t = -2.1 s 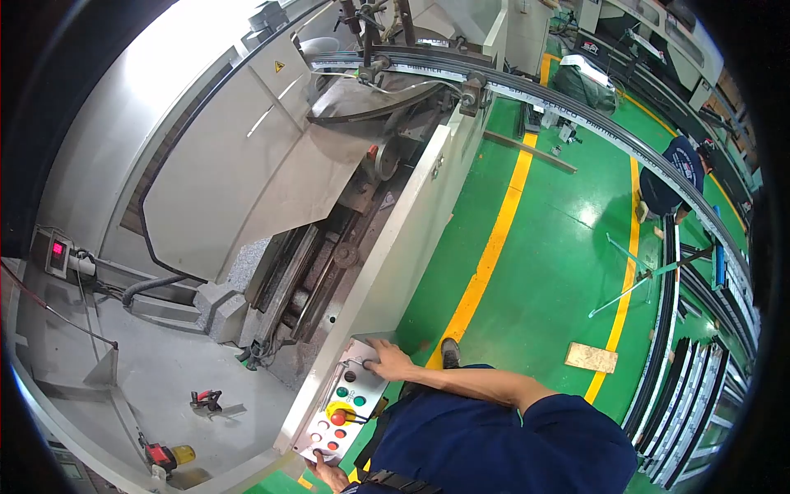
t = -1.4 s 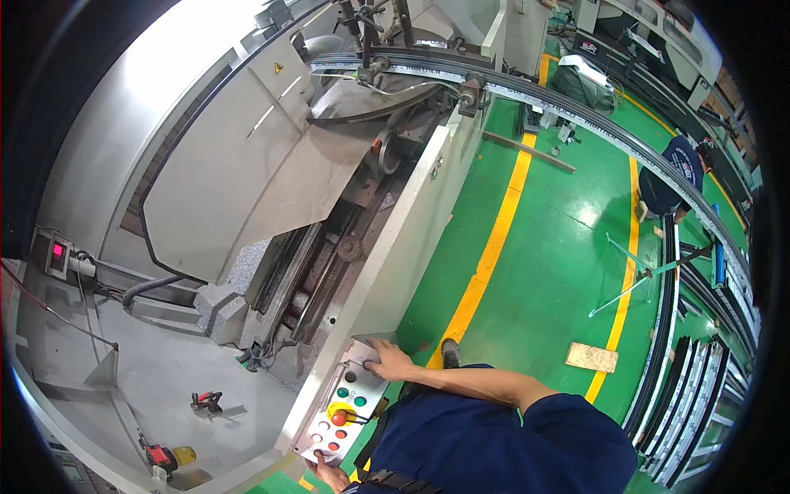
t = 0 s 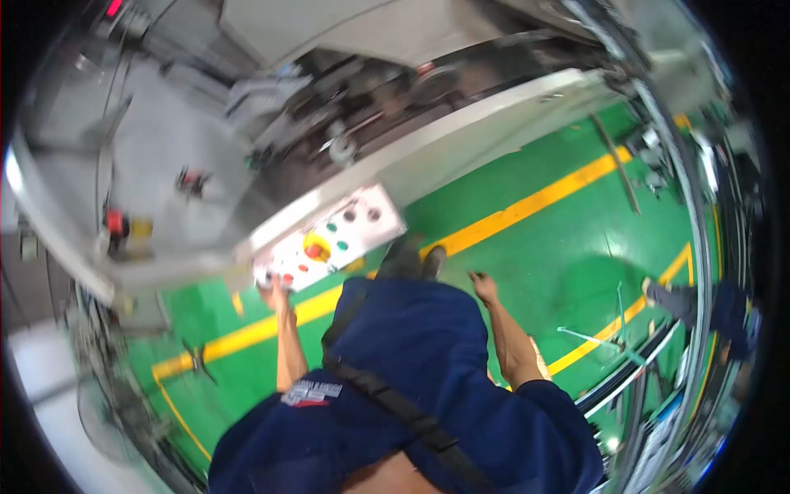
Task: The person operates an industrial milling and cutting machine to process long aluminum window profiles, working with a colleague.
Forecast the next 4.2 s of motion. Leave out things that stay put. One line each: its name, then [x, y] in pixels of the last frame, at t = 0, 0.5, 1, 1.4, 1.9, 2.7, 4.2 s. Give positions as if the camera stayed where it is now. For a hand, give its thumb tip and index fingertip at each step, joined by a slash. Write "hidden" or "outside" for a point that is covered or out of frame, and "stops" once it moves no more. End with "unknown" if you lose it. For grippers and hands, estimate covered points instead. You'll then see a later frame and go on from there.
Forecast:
long dark aluminum window profile: [689, 185] [689, 185] [689, 185] [689, 185] [689, 185] [666, 126] [660, 128]
left hand: [277, 273]/[263, 274] [282, 273]/[256, 271] [555, 110]/[557, 84] [554, 97]/[552, 67] [553, 98]/[550, 67] [552, 99]/[548, 67] [576, 107]/[560, 78]
right hand: [468, 271]/[474, 273] [478, 319]/[484, 322] [546, 244]/[549, 245] [591, 246]/[591, 248] [689, 166]/[696, 156] [683, 152]/[690, 133] [681, 152]/[683, 138]

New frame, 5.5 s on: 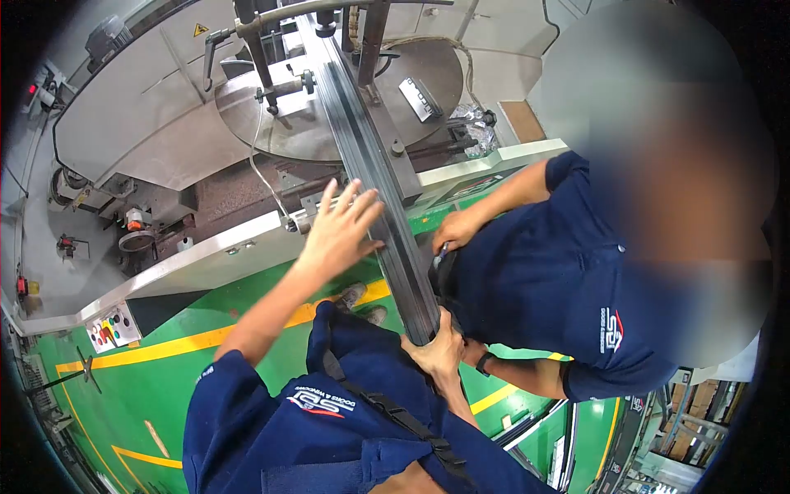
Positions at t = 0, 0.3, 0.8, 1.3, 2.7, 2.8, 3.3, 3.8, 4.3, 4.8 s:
long dark aluminum window profile: [410, 290] [412, 289] [409, 295] [412, 300] [420, 308] [425, 313] [427, 324] [420, 317] [423, 305] [423, 302]
left hand: [380, 241]/[379, 206] [363, 232]/[365, 208] [366, 247]/[365, 228] [393, 244]/[380, 241] [396, 218]/[396, 219] [396, 215]/[398, 216] [386, 225]/[412, 207] [411, 231]/[393, 226] [407, 232]/[360, 233] [385, 213]/[374, 225]
right hand: [406, 337]/[438, 306] [409, 339]/[439, 309] [408, 342]/[439, 312] [412, 358]/[444, 324] [447, 445]/[476, 417] [450, 453]/[479, 425] [456, 474]/[485, 448] [496, 338]/[484, 323] [481, 280]/[469, 279] [477, 275]/[468, 273]

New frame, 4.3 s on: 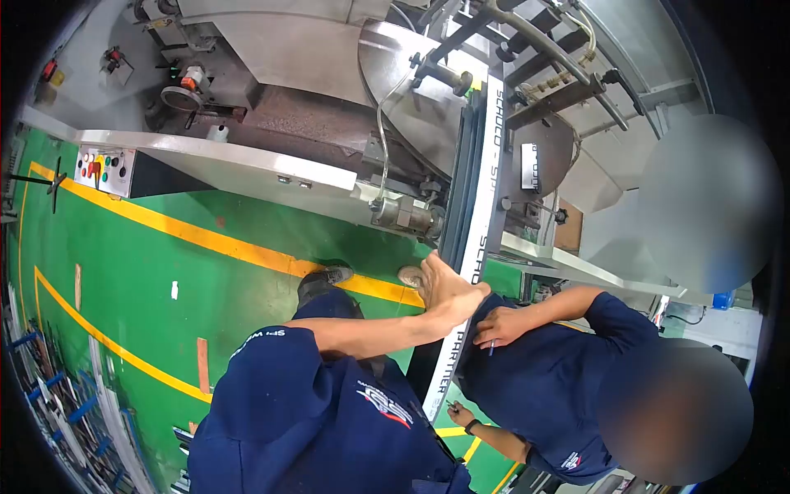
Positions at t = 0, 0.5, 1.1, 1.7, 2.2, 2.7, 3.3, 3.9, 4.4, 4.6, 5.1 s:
long dark aluminum window profile: [442, 346] [445, 345] [441, 340] [434, 360] [422, 368] [431, 383] [430, 402] outside [368, 485] [367, 484] [373, 487]
left hand: [479, 284]/[434, 254] [477, 258]/[446, 253] [478, 238]/[469, 239] [482, 238]/[483, 244] [449, 188]/[480, 223] [467, 172]/[489, 188] [473, 260]/[476, 266] [508, 306]/[495, 280] [492, 272]/[470, 252] [470, 238]/[447, 223] [463, 270]/[444, 250]
right hand: [488, 348]/[479, 342] [490, 343]/[483, 337] [484, 336]/[478, 329] [488, 341]/[475, 327] [471, 366]/[465, 356] [395, 464]/[403, 455] [392, 476]/[405, 463] outside/[392, 492] [389, 488]/[377, 485] [386, 482]/[376, 478] [368, 487]/[368, 484]

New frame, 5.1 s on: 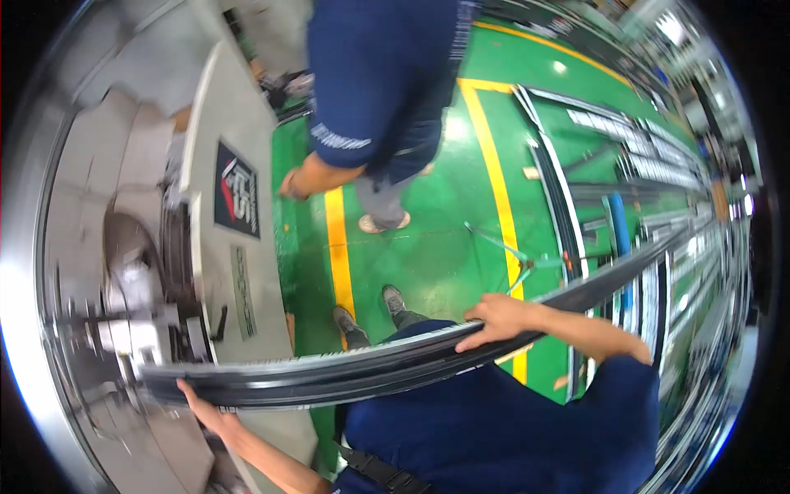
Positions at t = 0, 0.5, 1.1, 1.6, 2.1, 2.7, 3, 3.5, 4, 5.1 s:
long dark aluminum window profile: [463, 343] [425, 350] [437, 348] [421, 352] [401, 357] [394, 357] [293, 375] [286, 376] [292, 373] [395, 349]
left hand: [177, 380]/[189, 370] [193, 371]/[205, 360] [201, 368]/[212, 361] [204, 366]/[216, 360] [210, 370]/[219, 365] [212, 368]/[222, 364] [209, 367]/[214, 362] [210, 380]/[224, 372] [173, 402]/[166, 396] [118, 356]/[130, 356]
right hand: [462, 350]/[480, 326] [450, 332]/[445, 316] [390, 186]/[379, 161] [387, 208]/[373, 183] [373, 211]/[363, 187] [290, 314]/[297, 305] [309, 396]/[284, 346] [294, 397]/[279, 348] [293, 397]/[278, 349] [303, 393]/[289, 347]

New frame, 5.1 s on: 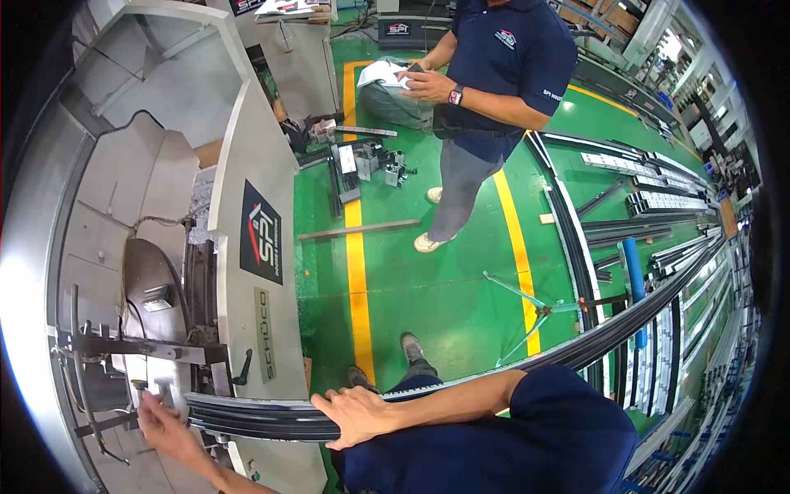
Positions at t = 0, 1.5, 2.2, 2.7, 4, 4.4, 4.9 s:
long dark aluminum window profile: [426, 401] [407, 403] [382, 409] [325, 423] stops
short aluminum profile sample piece: [411, 77] [411, 77] [255, 281] [158, 423] [173, 419] stops
left hand: [145, 396]/[158, 397] [277, 173]/[281, 159] [239, 273]/[244, 266] [157, 427]/[153, 420] [173, 426]/[172, 422] [176, 427]/[171, 422] [182, 430]/[171, 419]

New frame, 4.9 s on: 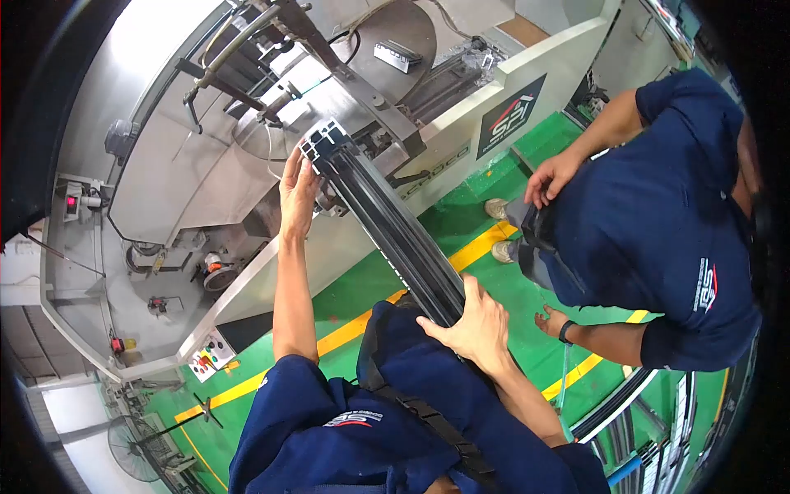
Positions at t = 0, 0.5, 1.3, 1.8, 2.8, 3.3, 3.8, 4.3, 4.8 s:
short aluminum profile sample piece: [325, 143] [317, 142] [304, 153] [297, 159] [301, 155] stops
left hand: [307, 160]/[305, 142] [308, 161]/[303, 144] [318, 176]/[309, 147] [323, 180]/[298, 147] [328, 193]/[301, 145] [329, 194]/[301, 145] [330, 196]/[303, 146] [325, 182]/[305, 145] [324, 183]/[302, 145]

